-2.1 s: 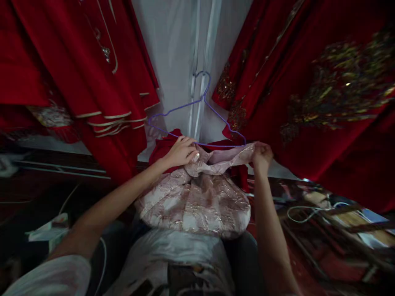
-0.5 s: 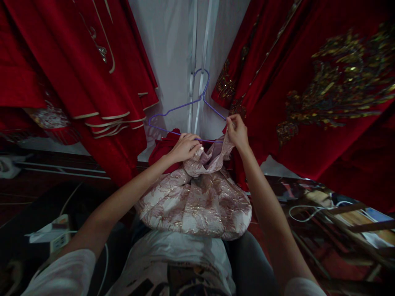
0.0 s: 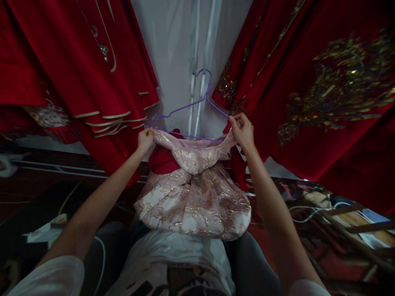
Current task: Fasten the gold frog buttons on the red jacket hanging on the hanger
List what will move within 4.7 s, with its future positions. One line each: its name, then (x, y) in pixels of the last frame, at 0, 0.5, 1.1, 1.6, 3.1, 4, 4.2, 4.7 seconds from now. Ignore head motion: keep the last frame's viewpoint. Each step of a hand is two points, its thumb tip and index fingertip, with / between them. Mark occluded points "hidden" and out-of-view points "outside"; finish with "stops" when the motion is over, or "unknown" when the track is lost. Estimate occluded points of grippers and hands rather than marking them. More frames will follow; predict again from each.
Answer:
left hand: (152, 128)/(154, 133) (152, 126)/(154, 130) (152, 120)/(155, 124) (169, 156)/(171, 151) unknown

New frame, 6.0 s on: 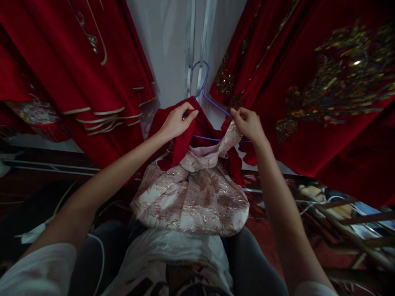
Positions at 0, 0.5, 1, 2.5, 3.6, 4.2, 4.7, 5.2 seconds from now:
red jacket with gold frog buttons: (188, 132) (190, 130) (196, 129) (197, 130) (195, 141) stops
pink brocade dress: (192, 189) (190, 205) stops
left hand: (198, 115)/(195, 116) (186, 120)/(184, 120) (185, 120)/(182, 118) (191, 125)/(186, 123) (195, 138)/(195, 133) (196, 140)/(196, 136) (196, 142)/(197, 137) (197, 144)/(199, 141)
right hand: (230, 111)/(233, 120) (211, 124)/(209, 130) (216, 114)/(224, 108) (222, 142)/(220, 140) (199, 141)/(201, 136) (200, 139)/(201, 135) (198, 139)/(201, 136) (199, 141)/(204, 139)

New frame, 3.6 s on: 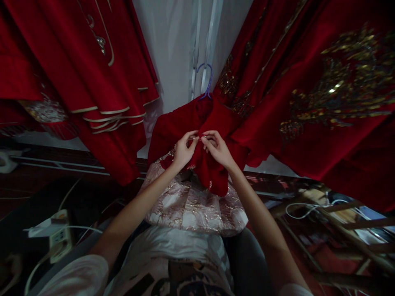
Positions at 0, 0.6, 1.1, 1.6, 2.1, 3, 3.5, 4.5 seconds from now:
left hand: (198, 138)/(198, 133) (199, 140)/(199, 136) (199, 141)/(200, 137) (200, 144)/(202, 140) (202, 144)/(201, 141) (200, 152)/(198, 149) (201, 152)/(199, 153) (187, 153)/(183, 154)
right hand: (203, 140)/(205, 135) (203, 138)/(204, 134) (202, 139)/(204, 135) (203, 140)/(208, 138) (202, 139)/(208, 136) (200, 151)/(205, 145) (189, 162)/(201, 145) (205, 159)/(203, 157)

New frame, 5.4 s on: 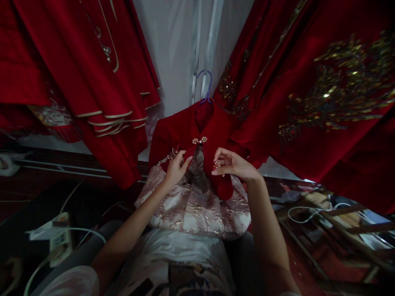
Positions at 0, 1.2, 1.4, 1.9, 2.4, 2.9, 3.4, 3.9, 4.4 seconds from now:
left hand: (191, 159)/(189, 155) (197, 145)/(195, 146) (194, 141)/(195, 143) (192, 150)/(189, 142) (190, 154)/(194, 150) (190, 162)/(193, 161) (195, 171)/(194, 172) (177, 151)/(174, 147) (178, 147)/(175, 148)
right hand: (214, 175)/(218, 162) (211, 163)/(213, 160) (210, 162)/(213, 159) (211, 163)/(213, 160) (210, 163)/(212, 160) (210, 162)/(212, 160) (210, 163)/(212, 160) (210, 162)/(211, 160) (187, 153)/(189, 150)

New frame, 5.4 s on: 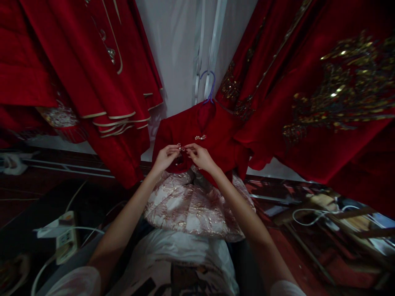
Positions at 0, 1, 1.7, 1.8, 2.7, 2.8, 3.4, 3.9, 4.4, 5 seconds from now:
left hand: (181, 152)/(178, 148) (181, 170)/(181, 167) (176, 170)/(179, 165) (175, 170)/(178, 166) (185, 171)/(180, 171) (185, 171)/(180, 171) (185, 170)/(180, 170) (185, 171)/(180, 171) (183, 171)/(181, 174) (185, 172)/(184, 172)
right hand: (188, 151)/(184, 149) (199, 170)/(202, 167) (186, 171)/(187, 169) (185, 171)/(186, 169) (187, 169)/(185, 165) (187, 169)/(185, 165) (187, 166)/(187, 164) (186, 168)/(186, 165) (186, 170)/(187, 166) (188, 171)/(189, 167)

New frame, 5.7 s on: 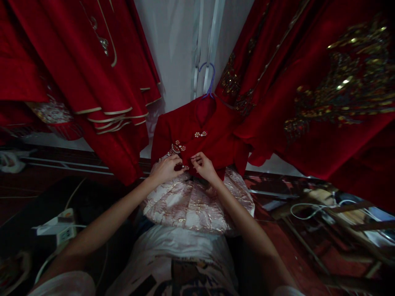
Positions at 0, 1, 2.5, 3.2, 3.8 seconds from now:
left hand: (184, 169)/(183, 167) (189, 170)/(187, 160) (189, 142)/(193, 143) (205, 136)/(206, 137) (204, 134)/(205, 133)
right hand: (192, 161)/(193, 159) (189, 169)/(191, 166) (201, 179)/(201, 177) (204, 179)/(203, 176) (204, 177)/(203, 173)

